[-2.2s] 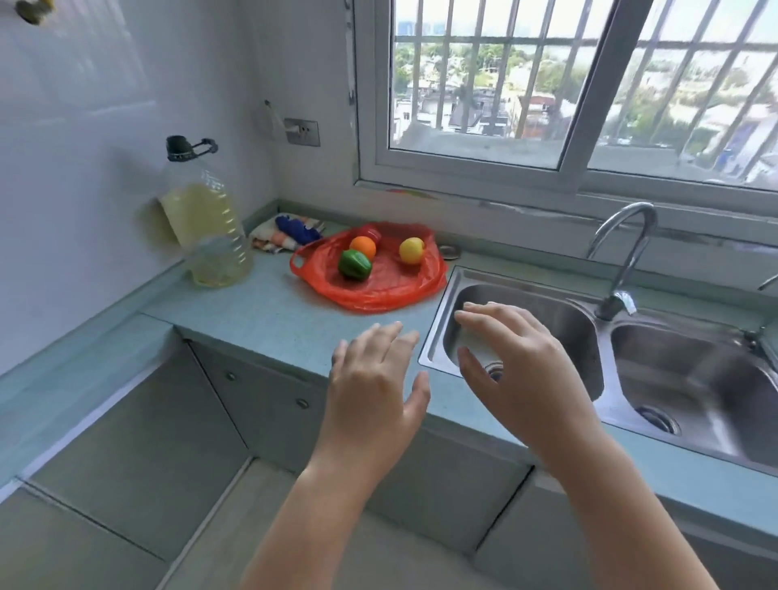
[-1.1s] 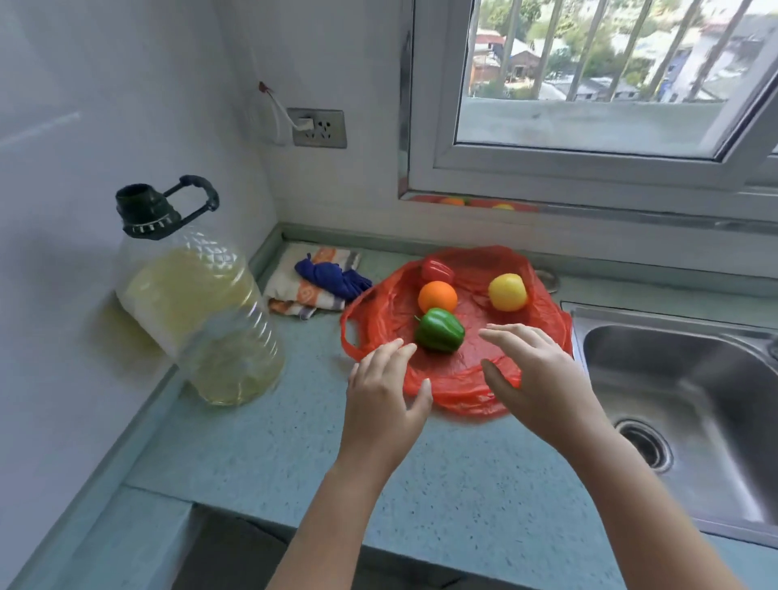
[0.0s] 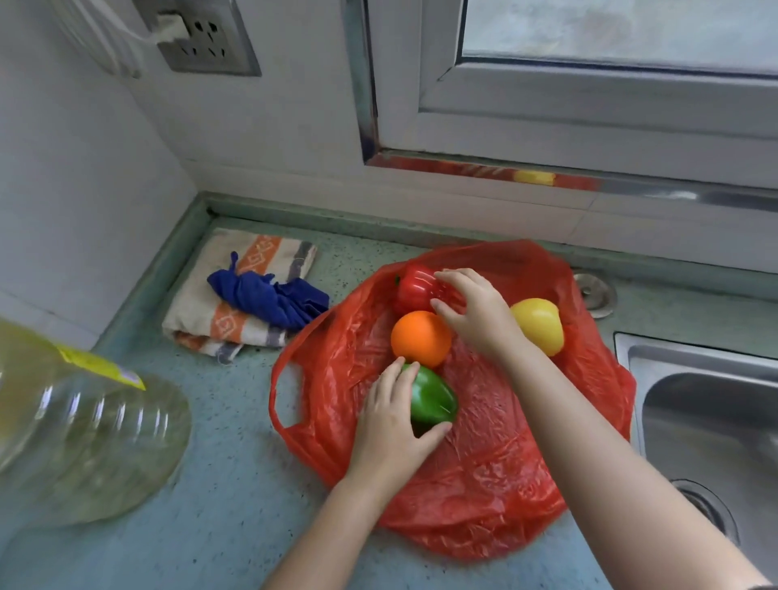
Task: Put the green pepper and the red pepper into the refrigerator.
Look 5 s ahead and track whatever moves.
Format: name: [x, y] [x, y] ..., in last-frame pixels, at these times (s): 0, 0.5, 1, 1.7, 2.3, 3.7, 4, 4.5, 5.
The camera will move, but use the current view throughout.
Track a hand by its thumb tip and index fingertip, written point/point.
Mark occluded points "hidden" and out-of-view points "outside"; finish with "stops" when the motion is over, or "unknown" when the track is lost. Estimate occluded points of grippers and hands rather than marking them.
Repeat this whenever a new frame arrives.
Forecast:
green bell pepper: [427, 398] [423, 394] [423, 398] [413, 418] outside hidden hidden hidden hidden
red bell pepper: [422, 291] [417, 286] [439, 288] [485, 359] outside hidden hidden hidden hidden
left hand: [453, 414]/[418, 349] [451, 416]/[412, 347] [444, 420]/[408, 358] [438, 463]/[392, 377] outside/[478, 547] unknown
right hand: [432, 301]/[435, 274] [408, 299]/[418, 259] [429, 303]/[447, 262] [468, 375]/[516, 322] outside unknown

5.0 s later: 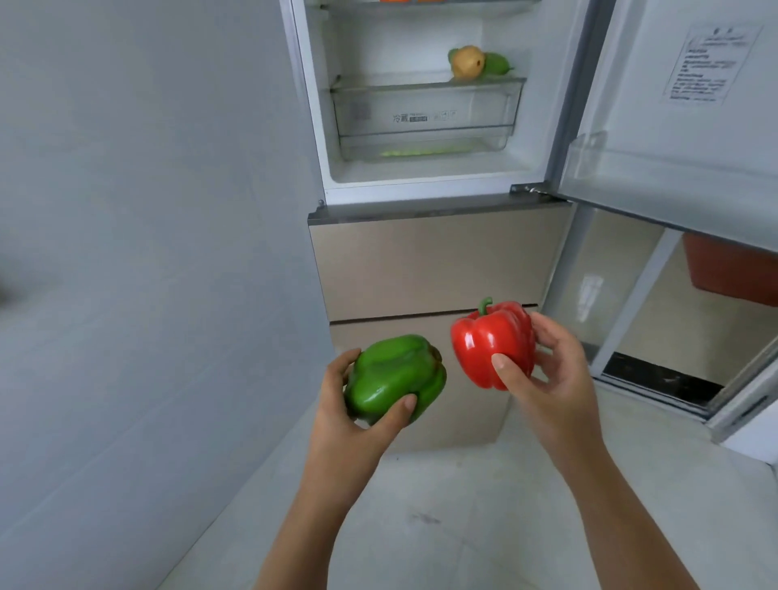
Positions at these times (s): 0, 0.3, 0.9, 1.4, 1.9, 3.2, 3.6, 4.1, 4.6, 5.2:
green bell pepper: [395, 380] [445, 264] [415, 153] [390, 83] [385, 51] stops
red bell pepper: [494, 346] [516, 239] [470, 138] [437, 75] [423, 47] [413, 59] stops
left hand: [418, 406]/[372, 351] [468, 271]/[424, 241] [433, 151]/[403, 132] [399, 89]/[377, 66] [397, 58]/[377, 30] [393, 55]/[388, 32] [399, 52]/[389, 27] [387, 66]/[379, 51] [380, 118]/[379, 110] [357, 194]/[346, 187]
right hand: [488, 362]/[527, 313] [513, 249]/[542, 209] [465, 150]/[491, 108] [431, 86]/[453, 47] [417, 53]/[432, 16] [404, 62]/[420, 29] [407, 56]/[424, 25] [411, 68]/[416, 51] [402, 118]/[405, 113] [378, 185]/[372, 176]

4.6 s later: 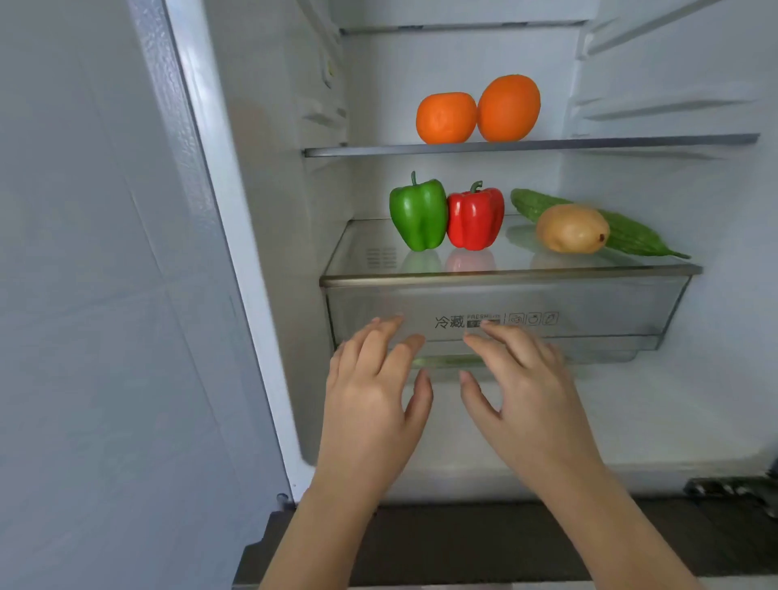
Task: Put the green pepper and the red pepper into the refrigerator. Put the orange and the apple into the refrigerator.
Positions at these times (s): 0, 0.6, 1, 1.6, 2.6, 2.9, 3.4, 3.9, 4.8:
left hand: [418, 366]/[415, 339] outside unknown
right hand: [468, 366]/[470, 339] outside unknown

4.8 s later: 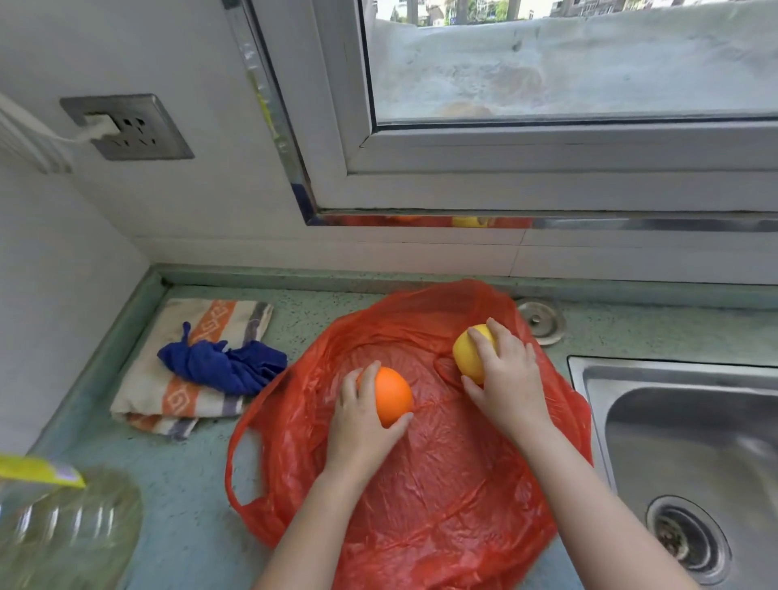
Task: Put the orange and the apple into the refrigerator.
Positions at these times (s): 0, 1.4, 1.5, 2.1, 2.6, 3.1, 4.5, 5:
round orange: [385, 397] outside hidden hidden hidden hidden hidden hidden

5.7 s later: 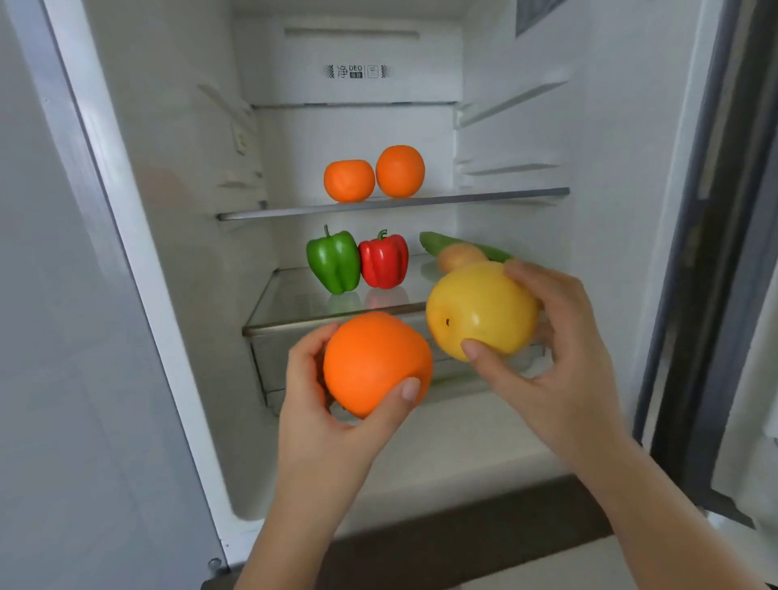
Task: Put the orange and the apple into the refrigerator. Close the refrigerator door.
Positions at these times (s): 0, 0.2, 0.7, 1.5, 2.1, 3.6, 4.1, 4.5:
round orange: [377, 365] [361, 284] [338, 164] [324, 171] [318, 174] stops
yellow apple: [483, 311] [456, 236] [443, 133] [453, 162] [447, 167] stops
left hand: [414, 397]/[351, 325] [397, 305]/[339, 245] [378, 164]/[318, 125] [348, 171]/[316, 139] [349, 173]/[309, 137] [362, 246]/[340, 218] [411, 380]/[395, 346] [515, 584]/[474, 521]
right hand: [467, 345]/[504, 264] [444, 262]/[471, 196] [428, 162]/[438, 99] [444, 185]/[431, 134] [440, 176]/[437, 135] [416, 230]/[416, 213] [476, 362]/[479, 335] [631, 563]/[599, 501]

